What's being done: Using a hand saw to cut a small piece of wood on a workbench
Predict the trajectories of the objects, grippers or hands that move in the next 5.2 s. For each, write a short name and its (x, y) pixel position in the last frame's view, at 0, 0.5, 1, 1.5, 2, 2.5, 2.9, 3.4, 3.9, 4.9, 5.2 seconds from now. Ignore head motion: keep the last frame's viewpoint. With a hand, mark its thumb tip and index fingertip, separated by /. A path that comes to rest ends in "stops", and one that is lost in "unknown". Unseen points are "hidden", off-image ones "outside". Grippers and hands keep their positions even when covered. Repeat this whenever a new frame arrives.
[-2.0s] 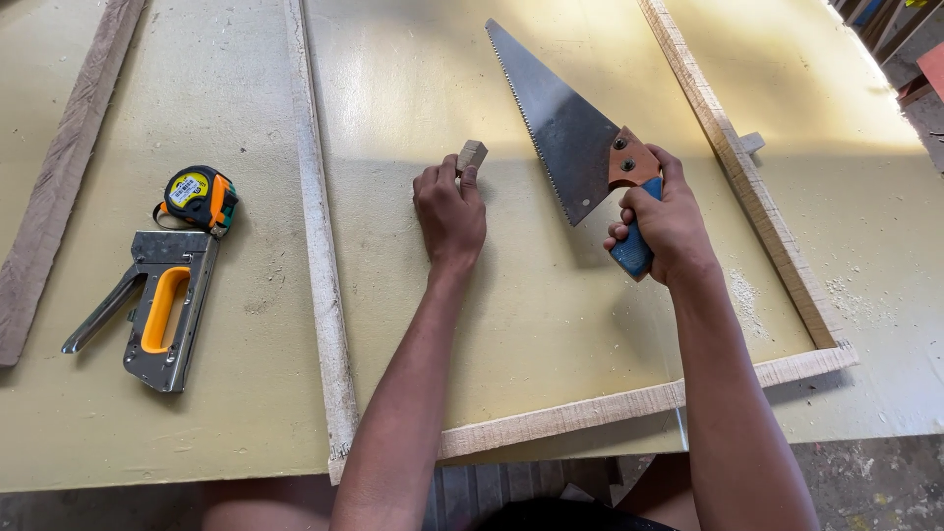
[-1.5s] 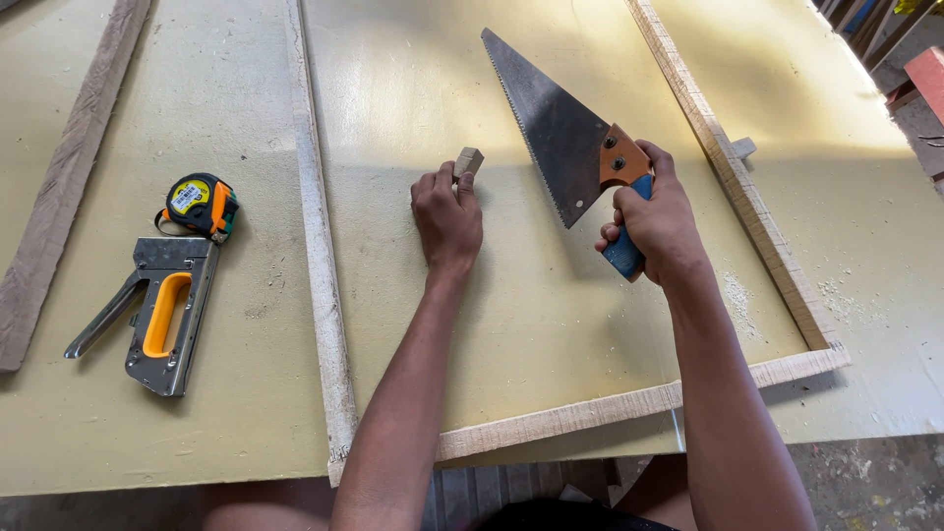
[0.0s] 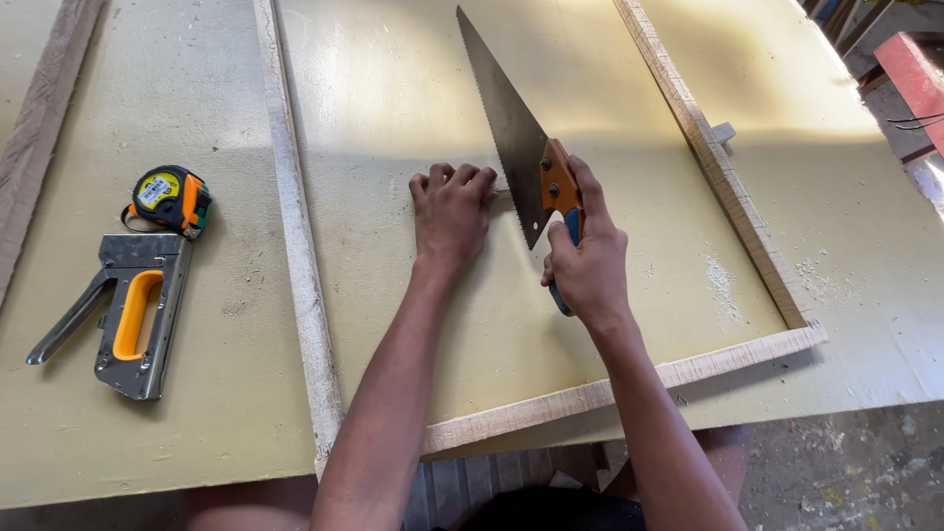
hand saw with orange and blue handle: (528, 162) (549, 207) (545, 209) (537, 179) (530, 158) (546, 211) (525, 157) (530, 198) (530, 184) (529, 205) (534, 219)
small wooden block: (496, 195) (494, 195) (493, 197) (493, 195) (494, 194) (496, 190) (495, 192) (497, 193) (495, 194) (499, 219) (500, 221)
left hand: (494, 193)/(492, 182) (494, 194)/(492, 181) (491, 193)/(493, 179) (490, 191)/(490, 178) (491, 194)/(489, 180) (491, 195)/(491, 179) (489, 195)/(489, 181) (479, 191)/(490, 178) (487, 192)/(490, 178) (485, 228)/(492, 214) (487, 225)/(493, 212)
right hand: (562, 226)/(570, 158) (584, 294)/(589, 218) (577, 305)/(585, 227) (569, 264)/(574, 188) (563, 240)/(570, 171) (595, 307)/(596, 228) (553, 249)/(564, 183) (564, 298)/(569, 218) (560, 280)/(574, 212) (551, 254)/(537, 204) (558, 239)/(552, 197)

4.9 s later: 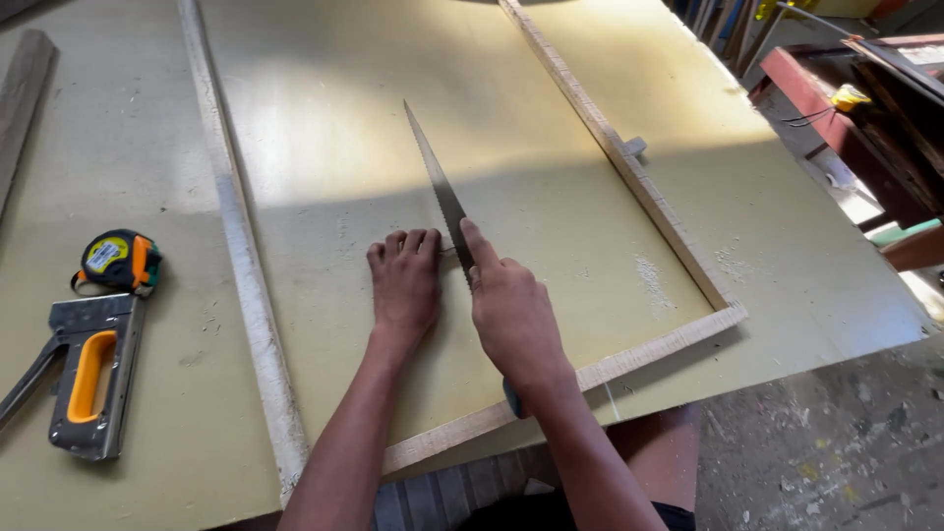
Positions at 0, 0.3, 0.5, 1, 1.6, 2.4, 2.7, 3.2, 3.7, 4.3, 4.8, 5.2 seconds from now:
hand saw with orange and blue handle: (457, 229) (464, 241) (466, 252) (457, 224) (456, 224) (453, 216) (469, 248) (460, 223) (463, 222) (451, 207) (457, 222) (450, 204)
right hand: (482, 269)/(466, 227) (486, 256)/(479, 219) (490, 272)/(477, 233) (482, 245)/(475, 208) (481, 248)/(471, 209) (477, 236)/(468, 197) (493, 273)/(479, 230) (484, 247)/(477, 208) (486, 263)/(477, 197) (476, 241)/(459, 179) (484, 271)/(469, 202) (473, 231)/(454, 175)

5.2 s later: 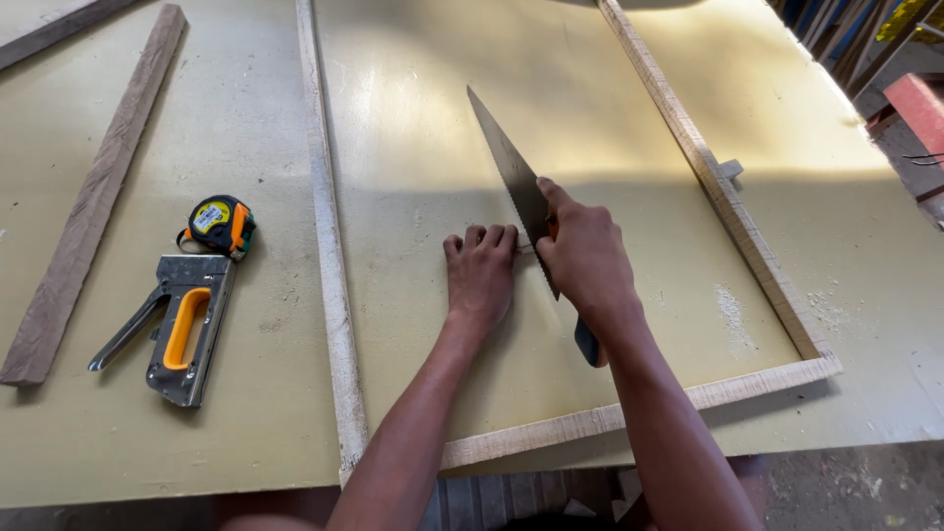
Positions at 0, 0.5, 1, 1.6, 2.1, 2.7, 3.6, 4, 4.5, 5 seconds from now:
hand saw with orange and blue handle: (533, 209) (540, 233) (534, 210) (546, 248) (537, 216) (540, 223) (535, 212) stops
right hand: (552, 239)/(541, 180) (562, 290)/(549, 221) (555, 246)/(547, 182) (572, 299)/(559, 231) (556, 254)/(547, 190) (560, 261)/(550, 196) (558, 247)/(545, 187) (561, 248)/(550, 185) (558, 255)/(547, 186) (560, 244)/(553, 181)

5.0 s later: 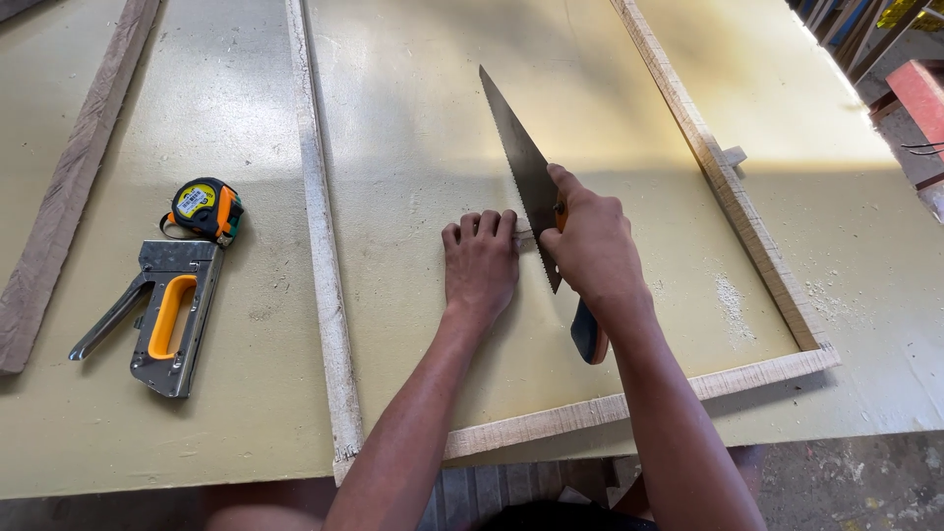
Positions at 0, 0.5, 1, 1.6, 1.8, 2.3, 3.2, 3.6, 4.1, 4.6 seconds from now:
hand saw with orange and blue handle: (538, 199) (536, 194) (550, 244) (550, 225) (557, 252) (556, 226) (545, 201) (546, 218) (549, 219) (537, 196)
right hand: (560, 232)/(554, 167) (557, 230)/(553, 167) (573, 297)/(566, 223) (569, 273)/(570, 202) (581, 309)/(575, 233) (572, 276)/(567, 206) (560, 251)/(555, 183) (565, 264)/(557, 195) (573, 268)/(565, 197) (559, 236)/(549, 171)

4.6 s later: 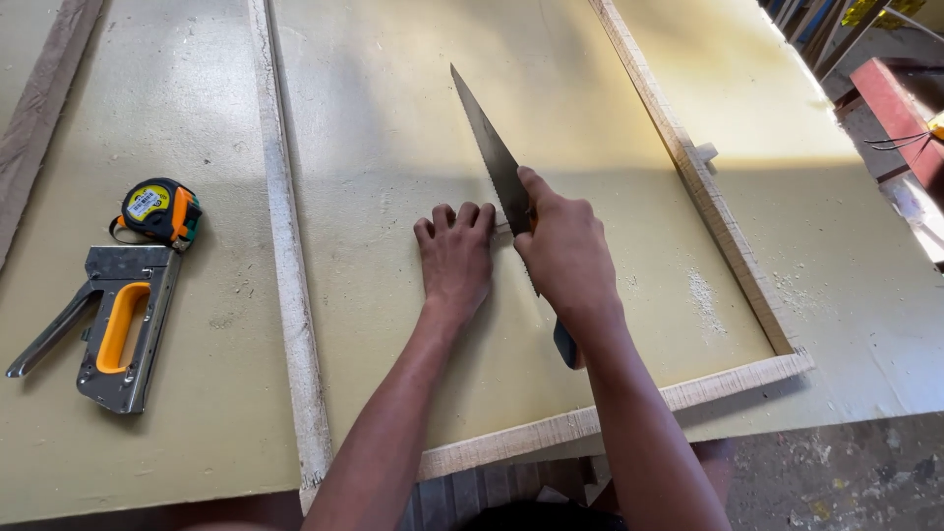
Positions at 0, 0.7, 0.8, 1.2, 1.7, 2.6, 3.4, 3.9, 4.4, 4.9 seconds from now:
hand saw with orange and blue handle: (510, 195) (515, 219) (514, 217) (534, 248) (543, 272) (554, 293) stops
right hand: (533, 236)/(522, 169) (542, 267)/(524, 198) (540, 266)/(522, 196) (562, 310)/(550, 231) (572, 335)/(557, 253) (582, 364)/(576, 276) (581, 365)/(576, 278) stops

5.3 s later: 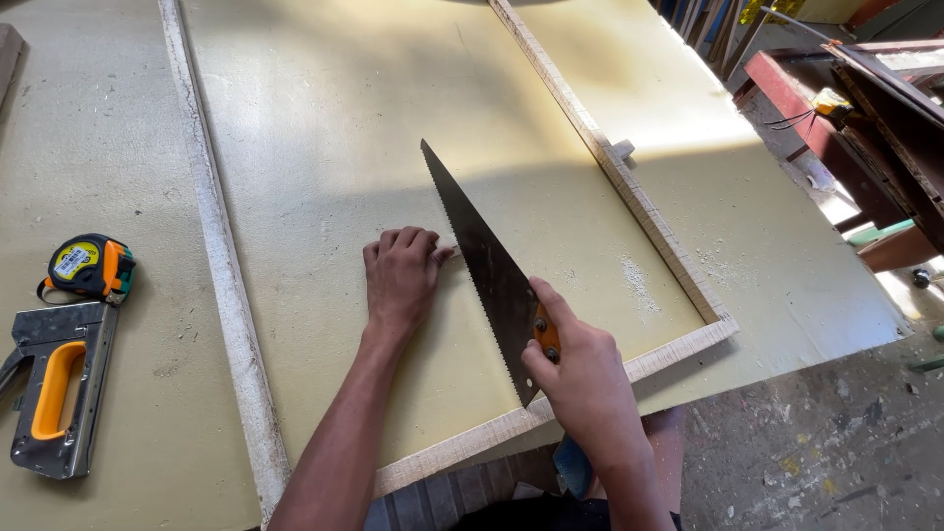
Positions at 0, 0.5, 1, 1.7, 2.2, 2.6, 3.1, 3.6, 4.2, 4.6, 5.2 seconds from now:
hand saw with orange and blue handle: (506, 292) (501, 293) (470, 229) (457, 216) (478, 259) (460, 222) (452, 220) (468, 256) (471, 246) (479, 258) (479, 265)
left hand: (452, 251)/(437, 244) (447, 258)/(443, 241) (447, 256)/(441, 238) (445, 257)/(440, 240) (443, 254)/(442, 240) stops
right hand: (534, 342)/(531, 278) (523, 343)/(522, 280) (496, 271)/(486, 210) (481, 250)/(470, 197) (498, 294)/(486, 235) (483, 263)/(475, 205) (475, 251)/(460, 195) (492, 302)/(475, 238) (489, 288)/(485, 225) (502, 287)/(491, 228) (508, 315)/(490, 250)

